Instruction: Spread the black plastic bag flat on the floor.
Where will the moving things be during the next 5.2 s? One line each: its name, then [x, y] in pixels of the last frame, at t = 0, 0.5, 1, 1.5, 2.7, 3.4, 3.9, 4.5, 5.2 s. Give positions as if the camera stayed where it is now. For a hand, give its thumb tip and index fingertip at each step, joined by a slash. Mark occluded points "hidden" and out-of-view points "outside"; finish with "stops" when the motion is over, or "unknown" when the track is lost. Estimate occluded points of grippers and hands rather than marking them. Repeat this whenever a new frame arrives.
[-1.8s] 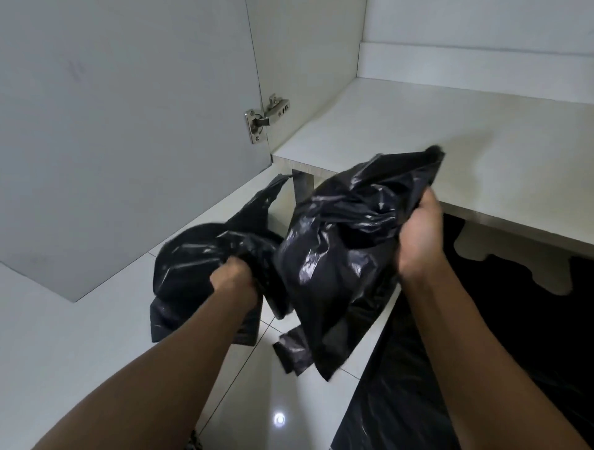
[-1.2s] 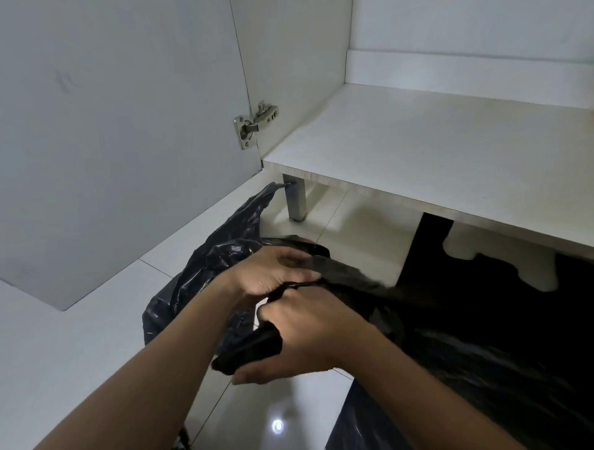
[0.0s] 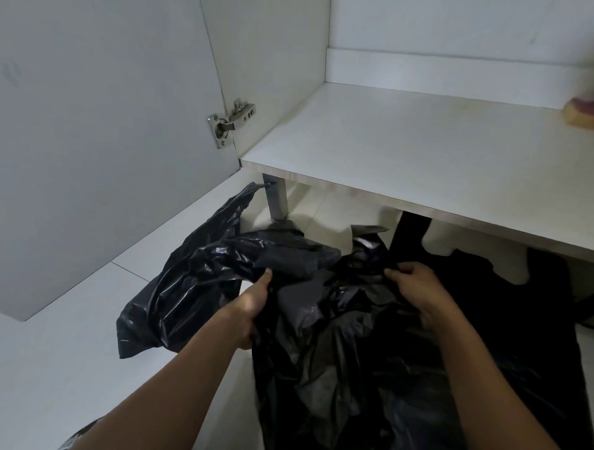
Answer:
black plastic bag: [329, 348] [432, 350] [460, 379] [464, 375] [472, 388] [455, 390] [454, 388] [458, 385] [458, 364]
left hand: [277, 266]/[297, 300] [357, 262]/[359, 277] [388, 266]/[379, 254] [394, 255]/[418, 240] [463, 393]/[424, 325] [440, 426]/[422, 360] [423, 404]/[410, 361] [440, 362]/[423, 334] [435, 343]/[418, 299]
right hand: [383, 267]/[385, 269] [534, 308]/[514, 289] [556, 342]/[562, 318] [574, 336]/[592, 313] [556, 388]/outside [472, 405]/[487, 385] [454, 417]/[461, 397] [517, 369]/[516, 355] [419, 231]/[420, 226]

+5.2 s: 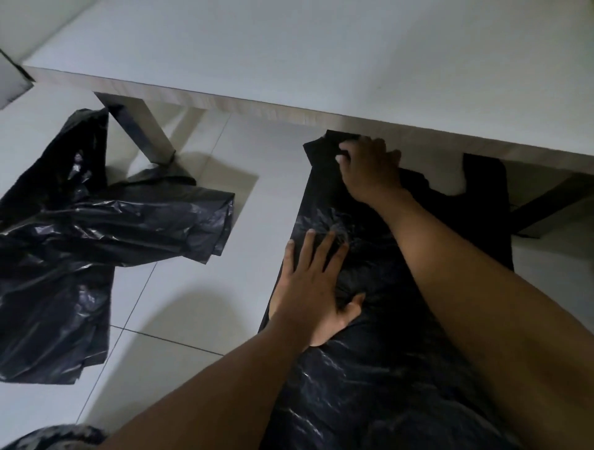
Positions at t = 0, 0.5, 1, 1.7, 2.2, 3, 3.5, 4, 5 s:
black plastic bag: [390, 306] [378, 294] [380, 301] [433, 389] [428, 384] [416, 357] [409, 346] [408, 358] [408, 358]
black plastic bag: [97, 241] [97, 241] [97, 241] [97, 241] [97, 241] [97, 241] [97, 241] [74, 254] [120, 182]
left hand: [363, 291]/[344, 240] [359, 291]/[341, 240] [358, 290]/[341, 239] [339, 371]/[326, 328] [343, 394]/[321, 328] [356, 288]/[343, 244] [363, 288]/[345, 240] [153, 225]/[124, 180] [32, 46]/[64, 130]

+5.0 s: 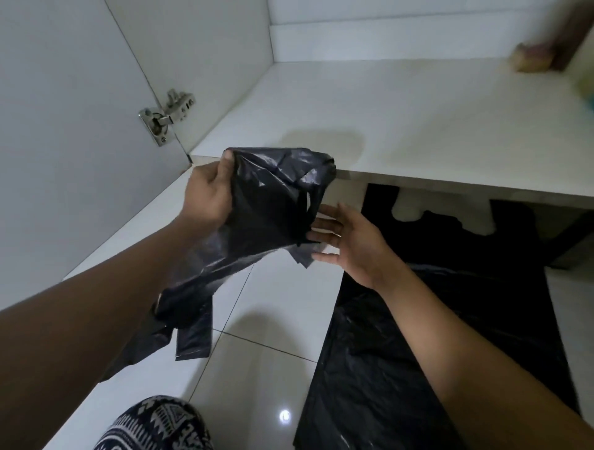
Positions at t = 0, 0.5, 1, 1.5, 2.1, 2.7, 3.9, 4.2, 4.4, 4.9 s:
black plastic bag: [251, 218] [275, 261] [295, 303] [335, 324] [329, 307] [327, 310] [429, 344] [436, 351] [432, 348] [444, 344]
left hand: [229, 149]/[233, 188] [238, 174]/[233, 182] [283, 189]/[288, 214] [290, 268]/[288, 278] [273, 224]/[287, 248] [264, 251]/[249, 251] [350, 251]/[345, 230] [360, 245]/[363, 207] [382, 256]/[385, 237] [442, 328]/[410, 287]
right hand: [336, 206]/[314, 211] [322, 245]/[317, 254] [308, 222]/[296, 233] [382, 258]/[371, 264] [390, 258]/[385, 257] [386, 250]/[378, 250] [510, 262]/[526, 255] [525, 348]/[551, 301] [541, 389]/[510, 354] [535, 348]/[546, 328]

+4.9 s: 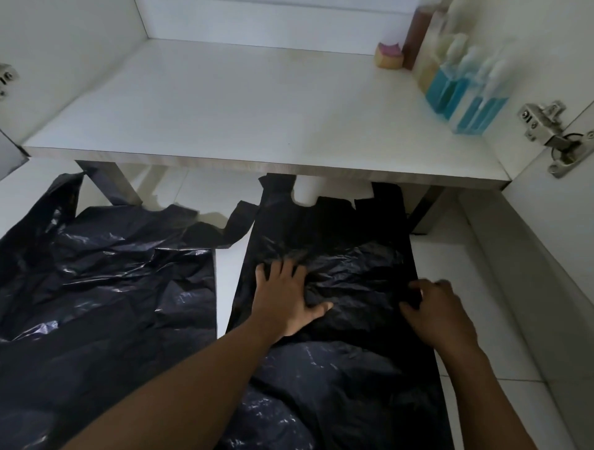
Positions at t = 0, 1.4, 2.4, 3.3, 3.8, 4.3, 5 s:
black plastic bag: [334, 315] [333, 301] [334, 327] [329, 308] [330, 302] [326, 303] [326, 303]
black plastic bag: [116, 315] [116, 315] [116, 315] [116, 315] [116, 315] [106, 310] [126, 307]
left hand: [332, 302]/[306, 269] [336, 299]/[305, 264] [319, 381]/[298, 320] [332, 282]/[314, 252] [329, 287]/[312, 252] [205, 265]/[191, 248] [65, 278]/[50, 284]
right hand: [400, 303]/[409, 285] [391, 183]/[396, 181] [320, 355]/[324, 331] [339, 244]/[343, 240] [355, 199]/[361, 191] [263, 234]/[261, 236] [182, 247]/[182, 235]

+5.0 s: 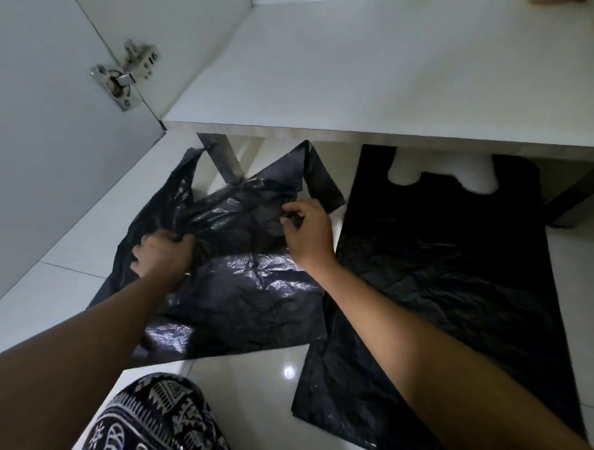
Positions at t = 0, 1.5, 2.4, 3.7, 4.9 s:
black plastic bag: [237, 269] [419, 306] [425, 315] [423, 301] [417, 300]
left hand: [188, 238]/[177, 241] [378, 267]/[358, 263] [414, 308]/[386, 259] [399, 336]/[390, 303] [410, 283]/[391, 253]
right hand: [285, 219]/[285, 207] [527, 294]/[528, 262] [507, 326]/[568, 283] [414, 330]/[418, 303] [454, 281]/[457, 262]

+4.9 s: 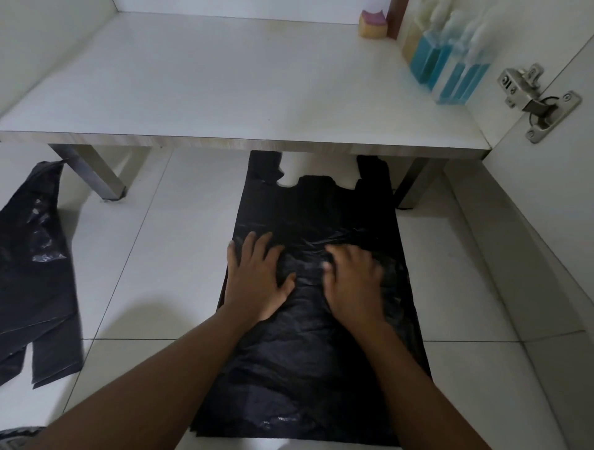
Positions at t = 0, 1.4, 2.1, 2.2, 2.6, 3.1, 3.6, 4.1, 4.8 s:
black plastic bag: [314, 288] [319, 275] [312, 274] [313, 276] [310, 275] [320, 283] [320, 289] [314, 288] [291, 266]
black plastic bag: [35, 274] [35, 274] [35, 274] [35, 274] [35, 274] [35, 274] [35, 274] [35, 274] [25, 286]
left hand: [294, 272]/[281, 248] [312, 249]/[294, 212] [310, 251]/[292, 213] [309, 251]/[290, 211] [303, 243]/[285, 218] [278, 310]/[268, 280] [279, 308]/[267, 277] [272, 295]/[258, 265] [35, 290]/outside
right hand: [328, 263]/[331, 247] [311, 170]/[309, 167] [293, 162]/[290, 165] [308, 186]/[302, 183] [322, 200]/[318, 189] [290, 283]/[289, 268] [399, 279]/[410, 266] [371, 274]/[383, 263] [92, 296]/[95, 279]

